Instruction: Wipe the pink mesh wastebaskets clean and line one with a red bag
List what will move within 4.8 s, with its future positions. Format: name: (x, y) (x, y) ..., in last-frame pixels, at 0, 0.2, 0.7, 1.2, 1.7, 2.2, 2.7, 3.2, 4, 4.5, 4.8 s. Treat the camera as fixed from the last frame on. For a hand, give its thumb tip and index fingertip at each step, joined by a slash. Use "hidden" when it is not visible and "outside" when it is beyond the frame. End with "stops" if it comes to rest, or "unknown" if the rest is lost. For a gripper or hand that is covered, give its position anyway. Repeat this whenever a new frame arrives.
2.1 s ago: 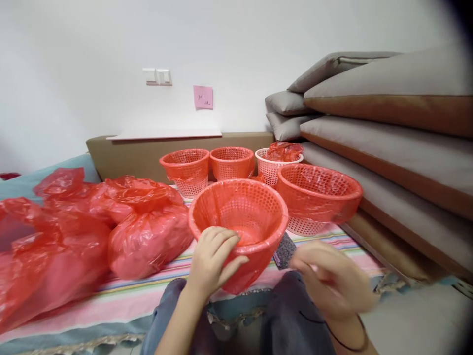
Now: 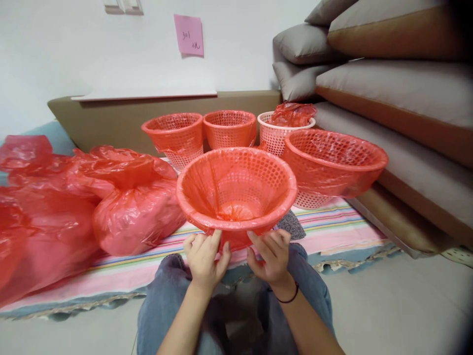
pink mesh wastebasket lined with a red bag: (236, 199) (237, 199) (237, 198) (235, 197) (225, 195) (212, 195) (216, 198) (217, 199) (217, 198) stops
left hand: (224, 239)/(226, 228) (224, 242)/(227, 229) (223, 239)/(222, 222) (219, 237)/(216, 218) (196, 230)/(188, 213) (173, 216)/(170, 202) (177, 241)/(174, 233) (212, 247)/(214, 232) (215, 247)/(218, 233) (212, 232)/(207, 224) (214, 227)/(217, 224)
right hand: (252, 245)/(247, 233) (251, 241)/(246, 233) (254, 235)/(254, 223) (254, 236)/(251, 223) (266, 229)/(271, 208) (251, 237)/(249, 221) (268, 224)/(271, 223) (254, 231)/(255, 236) (249, 236)/(257, 242) (268, 222)/(273, 214) (231, 224)/(223, 223)

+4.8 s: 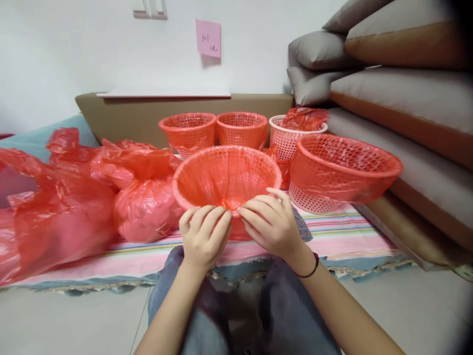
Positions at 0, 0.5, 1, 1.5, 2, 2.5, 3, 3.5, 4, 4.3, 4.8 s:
pink mesh wastebasket lined with a red bag: (228, 191) (227, 193) (226, 194) (228, 198) (228, 198) (228, 198) (228, 198) (228, 198) (231, 202) (236, 202) (238, 198)
left hand: (228, 217)/(231, 214) (232, 221)/(238, 213) (230, 222)/(240, 216) (219, 228)/(233, 208) (241, 200)/(231, 163) (238, 213)/(249, 182) (240, 212)/(249, 183) (234, 227)/(232, 201) (227, 235)/(234, 232) (219, 228)/(227, 228) (208, 216)/(218, 208)
right hand: (245, 215)/(238, 213) (250, 220)/(239, 215) (250, 219)/(237, 212) (246, 231)/(238, 213) (246, 195)/(236, 175) (246, 202)/(232, 183) (247, 201)/(234, 188) (251, 225)/(244, 203) (253, 230)/(245, 228) (256, 230)/(244, 225) (240, 222)/(231, 218)

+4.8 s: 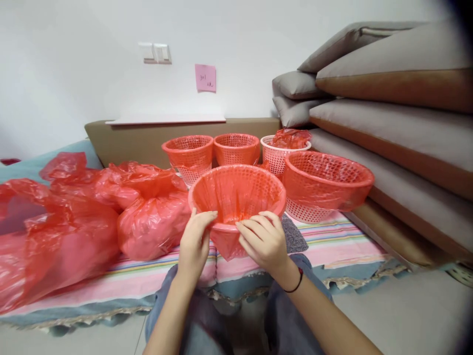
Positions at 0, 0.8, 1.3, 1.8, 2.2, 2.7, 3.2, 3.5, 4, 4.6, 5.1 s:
left hand: (212, 226)/(220, 219) (214, 240)/(216, 217) (200, 330)/(191, 303) (202, 323)/(200, 296) (233, 244)/(235, 228) (240, 237)/(245, 225) (230, 235)/(239, 227) (215, 229)/(224, 221) (236, 230)/(239, 220) (226, 222)/(233, 218) (214, 218)/(220, 207)
right hand: (240, 230)/(233, 227) (245, 231)/(237, 226) (246, 233)/(242, 230) (249, 236)/(244, 226) (256, 231)/(249, 227) (255, 229)/(249, 228) (264, 223)/(256, 218) (258, 234)/(246, 230) (257, 238)/(247, 231) (270, 230)/(259, 219) (253, 213)/(241, 207)

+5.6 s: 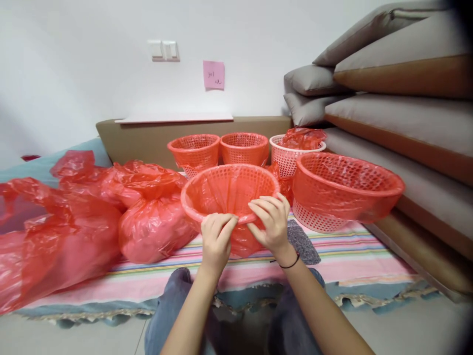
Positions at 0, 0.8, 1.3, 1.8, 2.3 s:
pink mesh wastebasket lined with a red bag: (231, 207) (230, 207) (231, 209) (229, 211) (228, 189)
left hand: (229, 225)/(240, 219) (214, 227)/(219, 226) (208, 228)/(194, 215) (210, 238)/(211, 238) (221, 223)/(221, 223)
right hand: (247, 218)/(247, 207) (266, 218)/(261, 207) (282, 211)/(290, 196) (258, 233)/(257, 224) (257, 218)/(255, 208)

